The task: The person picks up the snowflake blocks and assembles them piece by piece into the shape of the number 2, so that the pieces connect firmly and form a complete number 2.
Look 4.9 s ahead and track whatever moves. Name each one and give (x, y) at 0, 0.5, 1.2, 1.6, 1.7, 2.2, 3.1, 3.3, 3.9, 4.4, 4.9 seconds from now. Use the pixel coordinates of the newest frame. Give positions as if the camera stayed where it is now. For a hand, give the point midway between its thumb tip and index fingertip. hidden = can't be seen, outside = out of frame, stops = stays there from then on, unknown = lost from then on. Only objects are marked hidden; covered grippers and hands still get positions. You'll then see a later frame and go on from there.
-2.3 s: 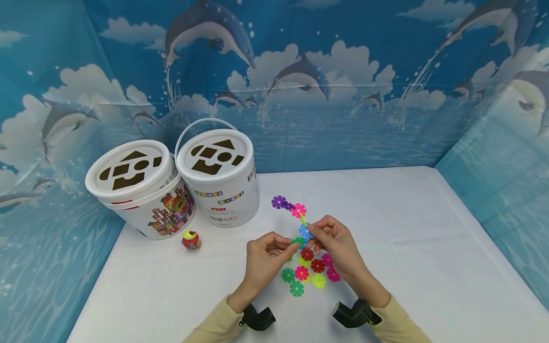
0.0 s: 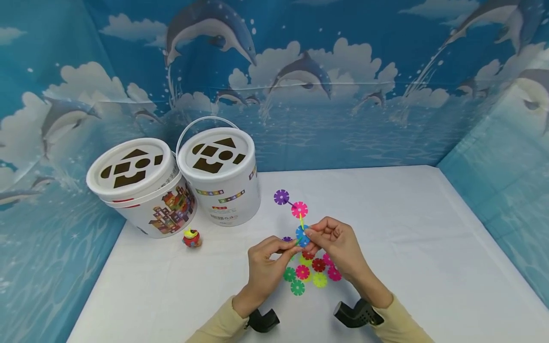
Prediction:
multicolored snowflake block chain: (301, 216) (300, 214) (303, 211) (309, 206) (308, 206) (308, 204) (320, 204) (320, 204) (311, 202) stops
green snowflake block: (296, 243) (298, 242) (306, 238) (317, 232) (318, 232) (323, 228) (338, 227) (338, 227) (323, 228) (314, 230) (309, 228)
light green snowflake block: (291, 257) (291, 257) (291, 257) (291, 257) (291, 257) (291, 257) (289, 252) (290, 252) (309, 250) (306, 246) (302, 237)
right hand: (317, 233) (315, 234) (321, 227) (327, 220) (327, 219) (331, 213) (343, 209) (343, 209) (331, 215) (325, 217) (323, 218)

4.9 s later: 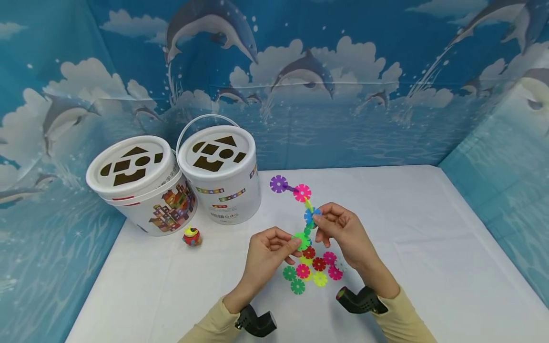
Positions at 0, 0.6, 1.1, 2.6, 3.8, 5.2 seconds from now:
multicolored snowflake block chain: (307, 202) (306, 205) (304, 207) (314, 202) (307, 206) (310, 191)
green snowflake block: (309, 229) (306, 232) (304, 232) (305, 227) (302, 230) (326, 209)
light green snowflake block: (302, 241) (298, 243) (297, 244) (294, 235) (294, 239) (333, 221)
left hand: (306, 242) (303, 242) (303, 243) (300, 235) (301, 241) (313, 263)
right hand: (323, 219) (321, 223) (320, 225) (325, 221) (317, 224) (340, 220)

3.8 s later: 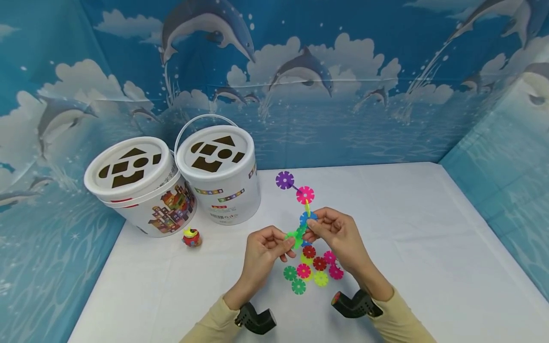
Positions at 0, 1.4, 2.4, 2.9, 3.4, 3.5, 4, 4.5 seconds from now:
multicolored snowflake block chain: (307, 205) (309, 190) (306, 190) (306, 189) (300, 193) (301, 192) (298, 194) (296, 193)
green snowflake block: (302, 230) (325, 208) (317, 212) (314, 211) (307, 215) stops
light green snowflake block: (294, 239) (333, 220) (318, 224) (314, 223) (306, 226) stops
green snowflake block: (290, 272) (290, 272) (286, 269) (293, 236) stops
left hand: (301, 240) (313, 263) (295, 271) (298, 238) (301, 241) stops
right hand: (317, 224) (341, 219) (331, 226) (327, 225) (319, 229) (318, 229) stops

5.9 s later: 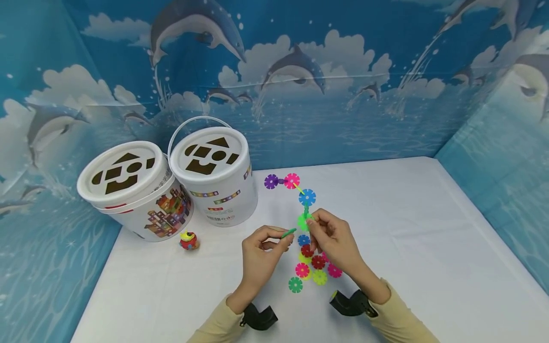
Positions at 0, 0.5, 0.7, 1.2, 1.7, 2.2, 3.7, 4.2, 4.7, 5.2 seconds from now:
multicolored snowflake block chain: (299, 189) (293, 193) (287, 197) (283, 200) (299, 189) (295, 193) (298, 189) (290, 193) (277, 201) (279, 207)
green snowflake block: (306, 211) (300, 214) (297, 219) (296, 221) (305, 211) (303, 214) (308, 213) (302, 217) (295, 221) (296, 226)
light green snowflake block: (305, 222) (300, 225) (297, 231) (297, 231) (304, 223) (302, 226) (307, 225) (302, 229) (296, 234) (300, 240)
green snowflake block: (289, 232) (290, 235) (289, 241) (288, 243) (289, 230) (291, 236) (291, 261) (286, 265) stops
left hand: (299, 236) (299, 240) (300, 242) (300, 244) (298, 238) (302, 242) (296, 263) (304, 232) (304, 221) (306, 227)
right hand: (316, 228) (311, 233) (309, 237) (308, 238) (316, 229) (312, 233) (320, 230) (315, 235) (307, 239) (311, 245)

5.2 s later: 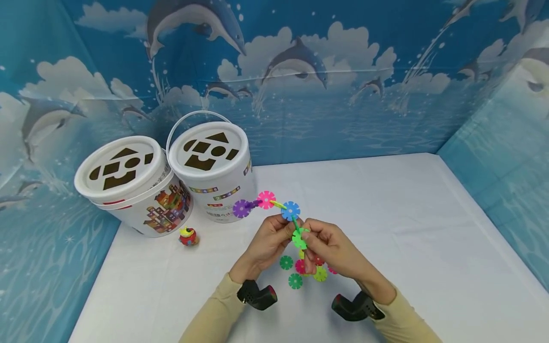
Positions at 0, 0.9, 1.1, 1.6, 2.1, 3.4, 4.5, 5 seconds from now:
multicolored snowflake block chain: (279, 205) (277, 205) (281, 205) (281, 204) (280, 204) (272, 210) (271, 209) (268, 213)
light green snowflake block: (300, 238) (297, 246) (299, 245) (301, 240) (311, 230) (299, 237) stops
right hand: (312, 243) (309, 247) (311, 246) (313, 241) (321, 228) (310, 236) (314, 240) (312, 243)

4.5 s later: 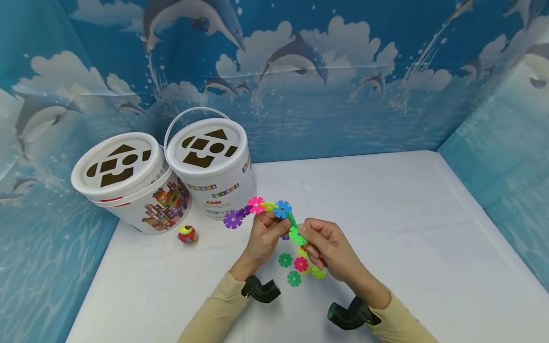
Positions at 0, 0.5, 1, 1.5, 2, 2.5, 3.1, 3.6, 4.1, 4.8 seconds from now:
multicolored snowflake block chain: (270, 207) (267, 211) (273, 208) (291, 188) (293, 185) (290, 186) (286, 187) (292, 187) (286, 192) (288, 183)
green snowflake block: (292, 220) (291, 224) (296, 222) (308, 206) (310, 203) (304, 205) (299, 208) (300, 211) (296, 215) (297, 206)
light green snowflake block: (298, 234) (298, 238) (301, 235) (312, 220) (313, 216) (307, 216) (300, 220) (297, 222) (295, 226) (297, 217)
green snowflake block: (286, 260) (286, 260) (286, 260) (286, 260) (285, 260) (290, 236) (290, 230) (286, 233) (287, 237) (287, 228)
left hand: (299, 222) (298, 224) (303, 226) (304, 249) (295, 260) (296, 238) (296, 236) (295, 238) (297, 241) (295, 233)
right hand: (313, 238) (311, 241) (315, 235) (323, 221) (325, 215) (318, 218) (310, 223) (309, 230) (308, 233) (307, 224)

